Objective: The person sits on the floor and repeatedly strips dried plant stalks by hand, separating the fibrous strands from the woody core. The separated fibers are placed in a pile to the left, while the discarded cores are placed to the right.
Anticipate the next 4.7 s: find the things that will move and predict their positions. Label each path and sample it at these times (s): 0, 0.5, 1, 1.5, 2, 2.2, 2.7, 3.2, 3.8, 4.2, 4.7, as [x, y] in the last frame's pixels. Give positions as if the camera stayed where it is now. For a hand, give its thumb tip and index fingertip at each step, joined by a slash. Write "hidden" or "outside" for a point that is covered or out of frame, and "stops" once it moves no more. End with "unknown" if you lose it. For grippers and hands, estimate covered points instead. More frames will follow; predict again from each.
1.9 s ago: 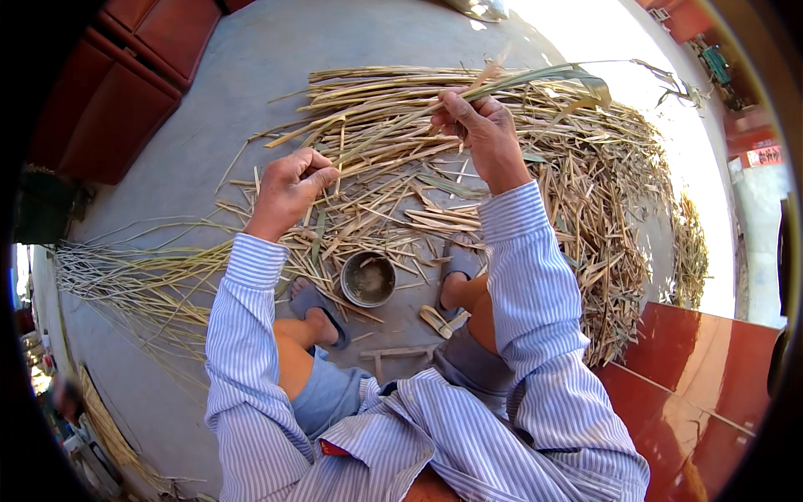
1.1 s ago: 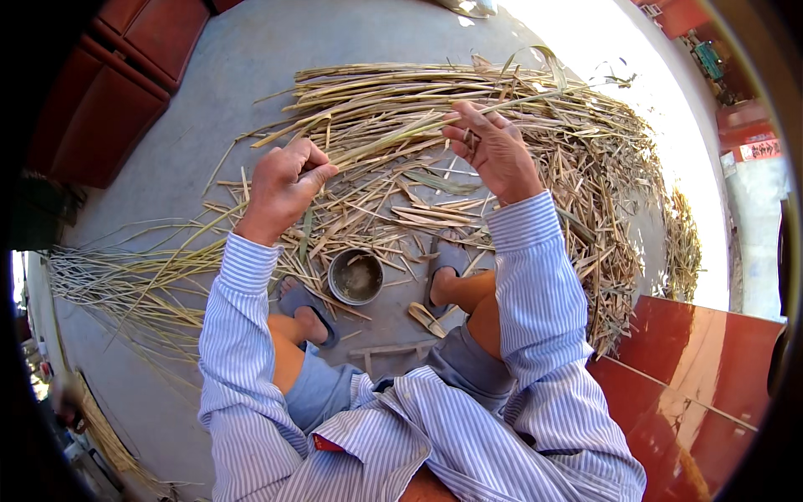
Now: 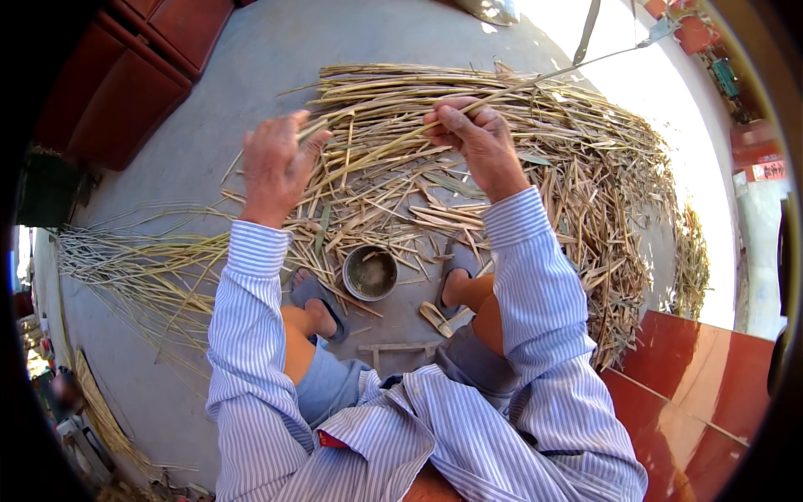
thin leafy reed stalk: [383, 149] [364, 145] [368, 156] [383, 148] [357, 178] [347, 182] [344, 150] [361, 136] [386, 143] [334, 184] [373, 138]
left hand: [329, 130]/[307, 118] [337, 176]/[326, 173] [360, 174]/[351, 171] [379, 135]/[376, 145] [270, 127]/[261, 138] [259, 128]/[252, 130] [328, 162]/[321, 168] [350, 141]/[343, 142] [384, 143]/[380, 147] [282, 100]/[283, 107] [369, 148]/[360, 144]
right hand: [447, 108]/[437, 107] [451, 97]/[443, 98] [427, 105]/[422, 120] [403, 134]/[399, 133] [459, 115]/[451, 116] [463, 111]/[455, 113] [480, 96]/[472, 99] [430, 104]/[423, 102] [407, 133]/[402, 136] [432, 127]/[426, 126] [449, 106]/[444, 106]

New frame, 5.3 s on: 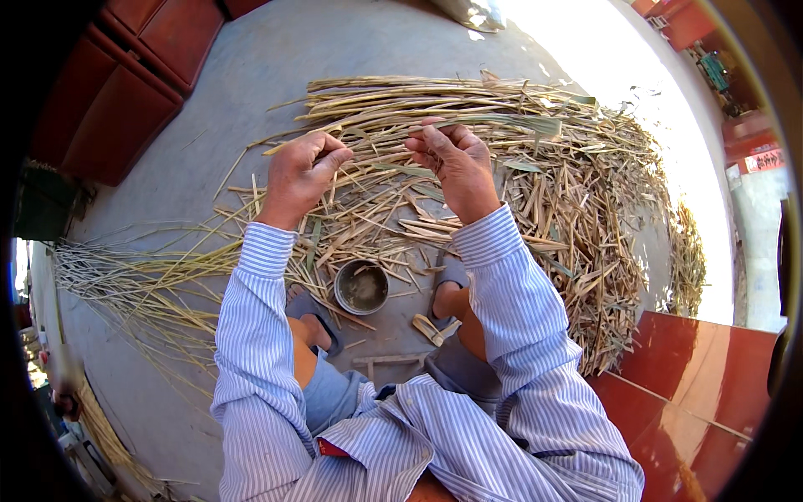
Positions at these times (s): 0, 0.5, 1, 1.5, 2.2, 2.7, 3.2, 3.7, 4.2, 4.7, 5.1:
thin leafy reed stalk: [356, 144] [386, 149] [323, 219] [343, 165] [350, 176] [262, 229] [266, 243] [152, 370] [129, 363] [129, 363] hidden
left hand: [347, 155]/[341, 154] [376, 156]/[369, 153] [274, 116]/[274, 124] [338, 166]/[336, 170] [344, 176]/[337, 180] [364, 163]/[356, 164] [387, 165]/[371, 162] [412, 199]/[416, 191] [318, 258]/[317, 253] [208, 302]/[211, 302] [330, 290]/[325, 285]
right hand: [431, 127]/[425, 126] [408, 137]/[402, 136] [435, 143]/[429, 148] [474, 122]/[468, 122] [472, 139]/[484, 129] [408, 152]/[399, 140] [420, 138]/[412, 151] [551, 137]/[543, 137] [520, 142]/[515, 142] [442, 201]/[447, 193] [393, 255]/[385, 236]

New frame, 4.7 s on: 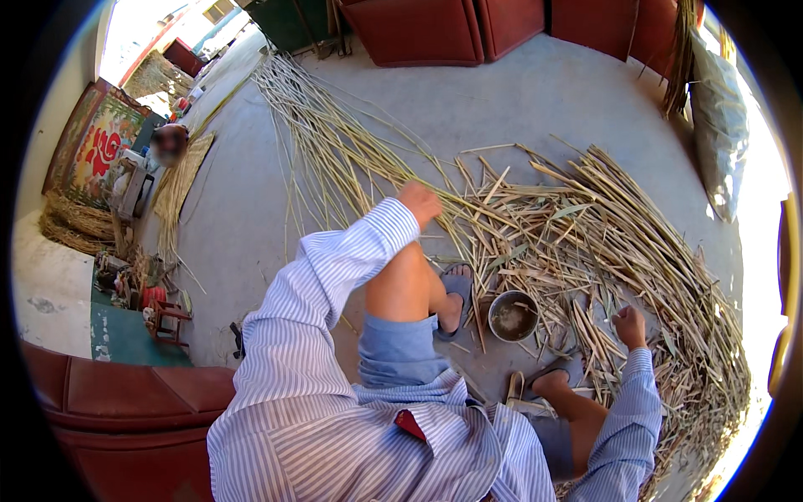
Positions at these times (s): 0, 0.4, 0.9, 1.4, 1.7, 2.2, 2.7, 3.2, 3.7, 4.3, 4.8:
thick yellow reed stalk: hidden hidden hidden hidden [633, 278] [710, 265] [682, 271] [688, 281] [691, 274] [693, 280] [683, 285]
left hand: [428, 212]/[430, 214] [522, 297]/[524, 291] [521, 307]/[534, 293] [518, 313]/[536, 296] [519, 315]/[528, 303] [534, 306]/[541, 293] [624, 207]/[629, 196] [637, 220]/[636, 208] [648, 220]/[649, 195] [629, 220]/[621, 208] [633, 234]/[635, 221]
right hand: [617, 316]/[623, 314] [553, 319]/[560, 301] [597, 381]/[601, 369] [638, 352]/[642, 347] [624, 280]/[631, 277] [708, 275]/[711, 273] [680, 288]/[683, 285] [686, 275]/[680, 268] [693, 261]/[681, 266] [696, 275]/[690, 270] [698, 284]/[691, 280]

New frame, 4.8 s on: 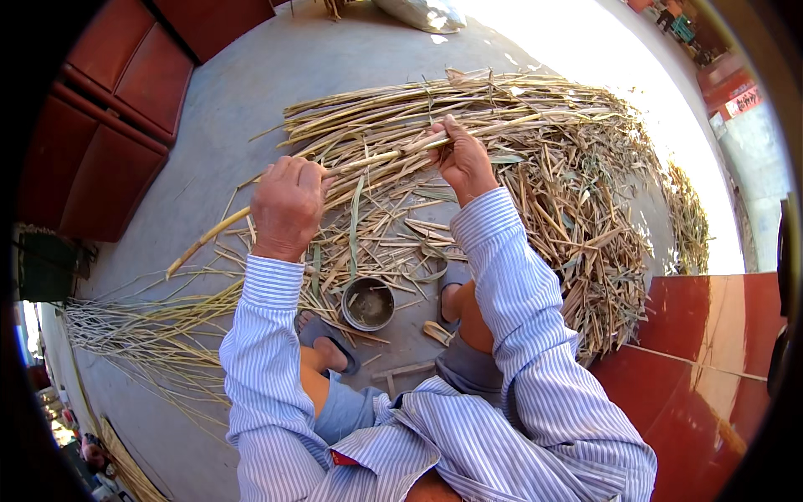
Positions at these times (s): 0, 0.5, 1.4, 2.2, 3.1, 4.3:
thick yellow reed stalk: [433, 142] [384, 156] [367, 153] [376, 145] [371, 148] [310, 143]
left hand: [330, 181]/[314, 175] [323, 174]/[309, 175] [282, 189]/[272, 193] [302, 183]/[286, 187] [225, 210]/[214, 208] [280, 181]/[264, 188]
right hand: [454, 116]/[444, 121] [400, 137]/[386, 137] [401, 130]/[391, 139] [419, 126]/[404, 130] [501, 128]/[489, 131] [494, 123]/[481, 123]

